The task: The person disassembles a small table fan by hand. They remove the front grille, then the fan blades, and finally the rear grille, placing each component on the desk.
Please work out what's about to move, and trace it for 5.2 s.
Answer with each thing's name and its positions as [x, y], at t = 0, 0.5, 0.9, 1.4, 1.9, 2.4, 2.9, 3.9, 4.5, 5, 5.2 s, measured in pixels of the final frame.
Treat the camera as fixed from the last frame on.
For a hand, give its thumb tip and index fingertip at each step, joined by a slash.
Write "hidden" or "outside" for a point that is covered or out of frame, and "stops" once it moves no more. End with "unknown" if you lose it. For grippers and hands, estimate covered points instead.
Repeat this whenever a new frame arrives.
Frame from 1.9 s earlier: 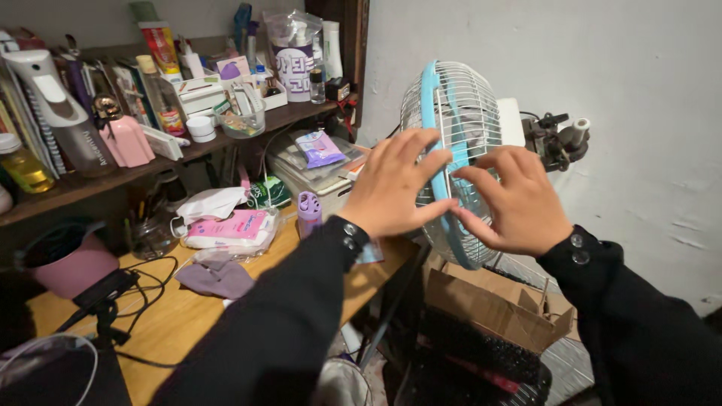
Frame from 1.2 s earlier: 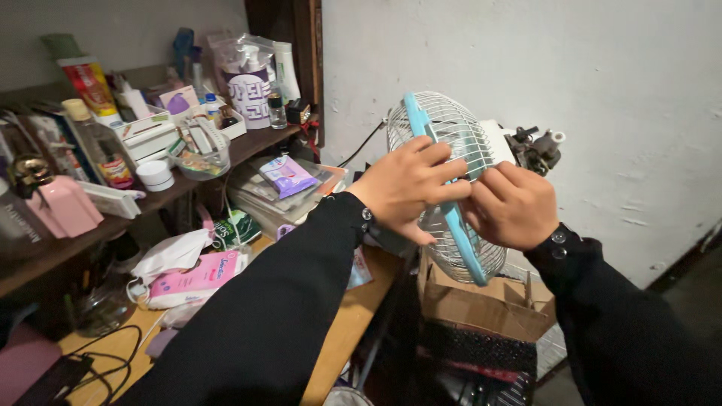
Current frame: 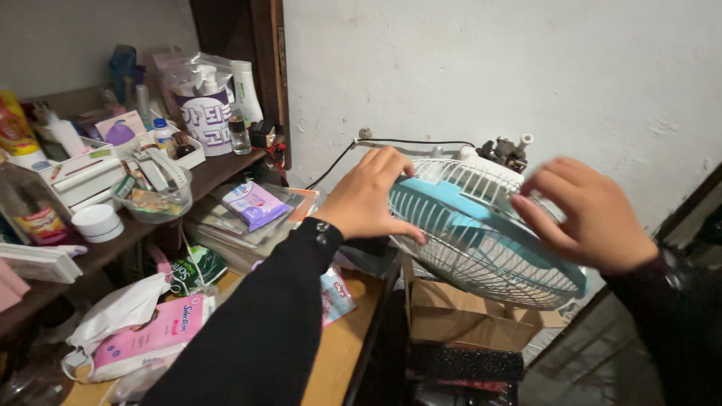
blue-rimmed front fan grille: [483, 246] [467, 243] [466, 242] [468, 242] [467, 236] [491, 236] [491, 254] [452, 313] [405, 347] outside outside
white fan body with rear grille: [491, 192] [499, 206] [500, 215] [496, 224] [485, 207] [496, 197] [484, 192] [484, 201] stops
left hand: [424, 240]/[408, 174] [407, 246]/[398, 180] [411, 243]/[403, 186] [407, 239]/[392, 190] [416, 243]/[425, 185] [459, 256]/[493, 194] [474, 267]/[502, 231] [444, 347]/[443, 340] outside/[386, 398] outside outside
right hand: [516, 204]/[525, 202] [414, 182]/[404, 163] [421, 190]/[410, 187] [432, 180]/[421, 184] [427, 177]/[419, 166] [499, 195]/[473, 179] [519, 232]/[486, 193] [498, 391]/[491, 358] outside outside outside

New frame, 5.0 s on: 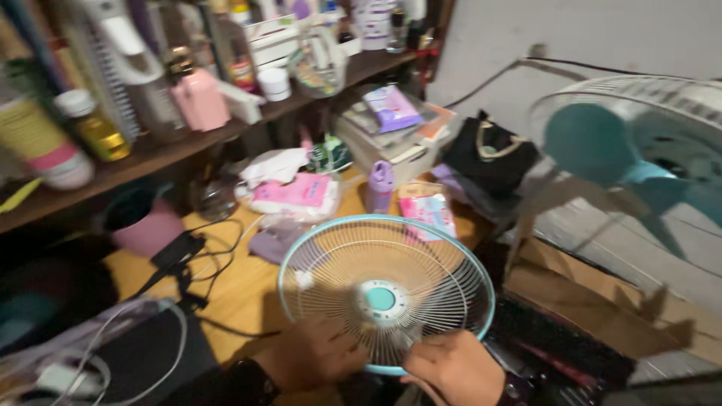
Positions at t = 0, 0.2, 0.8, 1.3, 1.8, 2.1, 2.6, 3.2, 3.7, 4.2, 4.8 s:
blue-rimmed front fan grille: [381, 297] [293, 307] [170, 315] [180, 305] [162, 305] [409, 232] stops
left hand: [350, 363]/[349, 356] [294, 372]/[302, 363] [245, 367]/[254, 354] [230, 381]/[221, 371] [224, 375]/[211, 372] [234, 358]/[221, 356] [481, 223]/[504, 175] [666, 197]/[712, 134] [684, 156]/outside outside outside
right hand: [408, 385]/[418, 373] [359, 378]/[358, 368] [289, 348]/[278, 342] [308, 348]/[297, 339] [297, 344]/[288, 330] [288, 342]/[273, 319] [539, 211]/[571, 171] outside [708, 158]/outside outside outside

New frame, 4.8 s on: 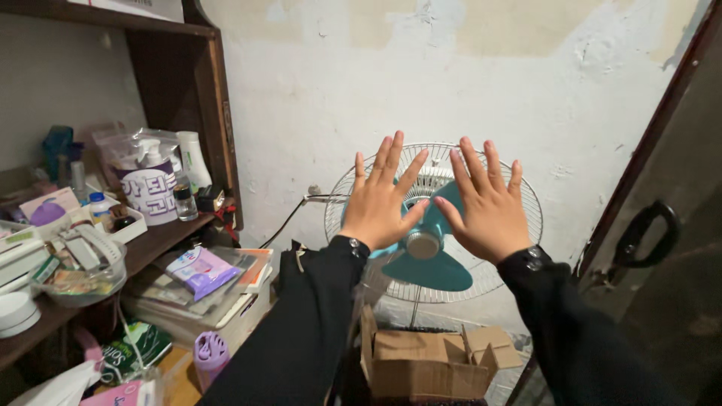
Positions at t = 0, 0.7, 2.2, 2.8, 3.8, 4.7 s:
blue three-blade fan propeller: [423, 245] [423, 245] [417, 230] [417, 229] [407, 222] [409, 227]
white blade cap nut: [422, 245] [443, 245] [418, 237] [407, 237] stops
white fan body with rear grille: [429, 209] [429, 209] [443, 219] [436, 219] [433, 220] [432, 223]
left hand: [425, 205]/[425, 154] [452, 252]/[427, 231] [415, 228]/[406, 231] [406, 228]/[398, 237] [404, 227]/[393, 229] [403, 221]/[392, 229]
right hand: [439, 203]/[453, 154] [474, 234]/[501, 189] [484, 263]/[492, 251] [483, 263]/[490, 229] [431, 247]/[441, 249] [448, 249]/[448, 248]

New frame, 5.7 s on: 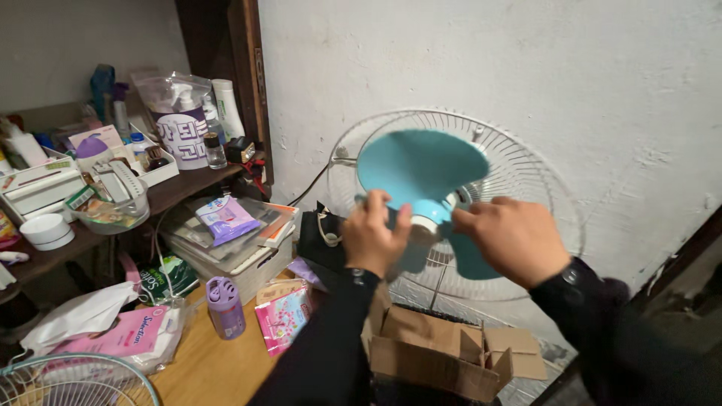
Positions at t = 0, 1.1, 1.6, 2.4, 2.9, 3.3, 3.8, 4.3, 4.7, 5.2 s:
blue three-blade fan propeller: [429, 212] [440, 212] [465, 188] [458, 185] [466, 196] [467, 191] [473, 198] [463, 201] stops
white blade cap nut: [422, 231] [474, 222] hidden hidden hidden hidden hidden [469, 220] stops
white fan body with rear grille: [453, 197] [423, 177] [434, 178] [433, 171] [434, 176] [433, 177] [438, 184] [425, 187] stops
left hand: [408, 204]/[389, 200] [436, 247]/[413, 183] [469, 256]/[474, 214] [484, 210]/[459, 198] [465, 215]/[450, 219] [467, 217]/[464, 219] [464, 223]/[464, 227] [456, 226]/[445, 227] [443, 221]/[441, 226] [439, 223]/[439, 229]
right hand: [470, 227]/[462, 221] [449, 241]/[488, 212] [459, 223]/[494, 207] [463, 214]/[489, 212] [469, 210]/[485, 210] [473, 204]/[488, 210] [491, 204]/[483, 212] [454, 224]/[476, 206] [482, 202]/[478, 224] [480, 212]/[474, 221]

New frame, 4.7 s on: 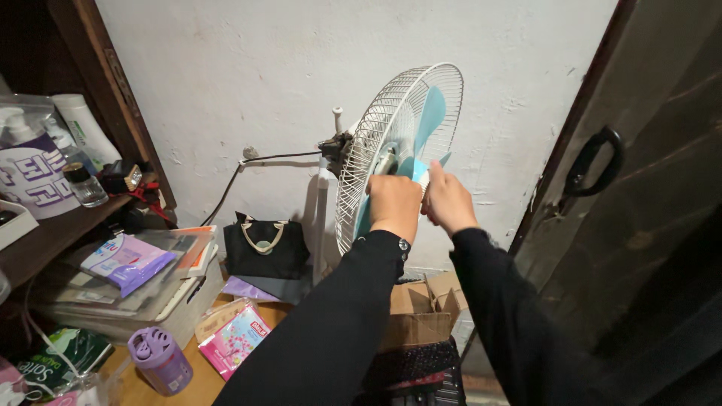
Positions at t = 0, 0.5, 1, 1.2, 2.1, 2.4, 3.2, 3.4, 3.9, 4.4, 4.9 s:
white blade cap nut: [426, 183] [426, 187] [427, 184] [429, 189] [429, 188] [428, 193] [425, 193] [424, 196] [422, 197] stops
left hand: [403, 194]/[401, 199] [400, 197]/[401, 202] [400, 197]/[400, 203] [399, 199]/[400, 204] [399, 200]/[398, 204] [395, 201]/[394, 206] [394, 202]/[391, 206] [393, 202]/[389, 205] [391, 201]/[385, 203] stops
right hand: [435, 167]/[434, 188] [435, 177]/[430, 187] [423, 193]/[435, 181] [440, 185]/[443, 188] [429, 202]/[443, 173] [426, 200]/[434, 178] [421, 204]/[431, 181] [439, 194]/[442, 183] [435, 200]/[443, 186] [408, 210]/[423, 186] [407, 219]/[422, 186]

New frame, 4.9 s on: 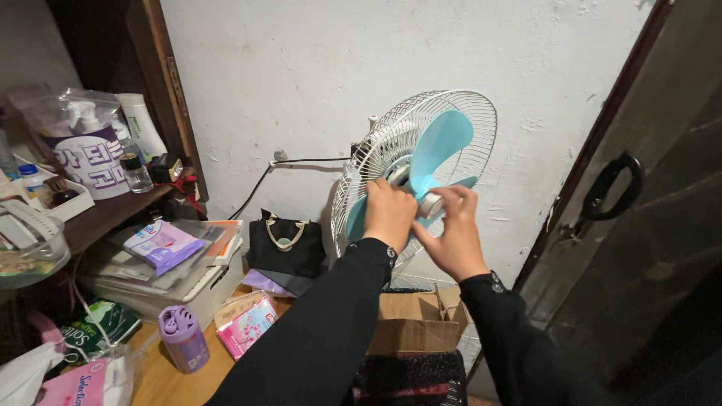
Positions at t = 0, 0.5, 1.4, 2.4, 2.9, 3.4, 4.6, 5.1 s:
blue three-blade fan propeller: [422, 186] [420, 190] [427, 195] [428, 246] [198, 389] outside outside outside
white blade cap nut: [431, 205] [429, 207] [463, 216] [467, 287] outside outside outside outside
left hand: [401, 203]/[397, 205] [398, 208]/[394, 210] [398, 206]/[395, 209] [401, 283]/[386, 276] outside outside outside outside
right hand: [419, 221]/[434, 191] [421, 225]/[434, 195] [450, 213]/[461, 202] [433, 298]/[452, 252] outside/[208, 380] outside outside outside

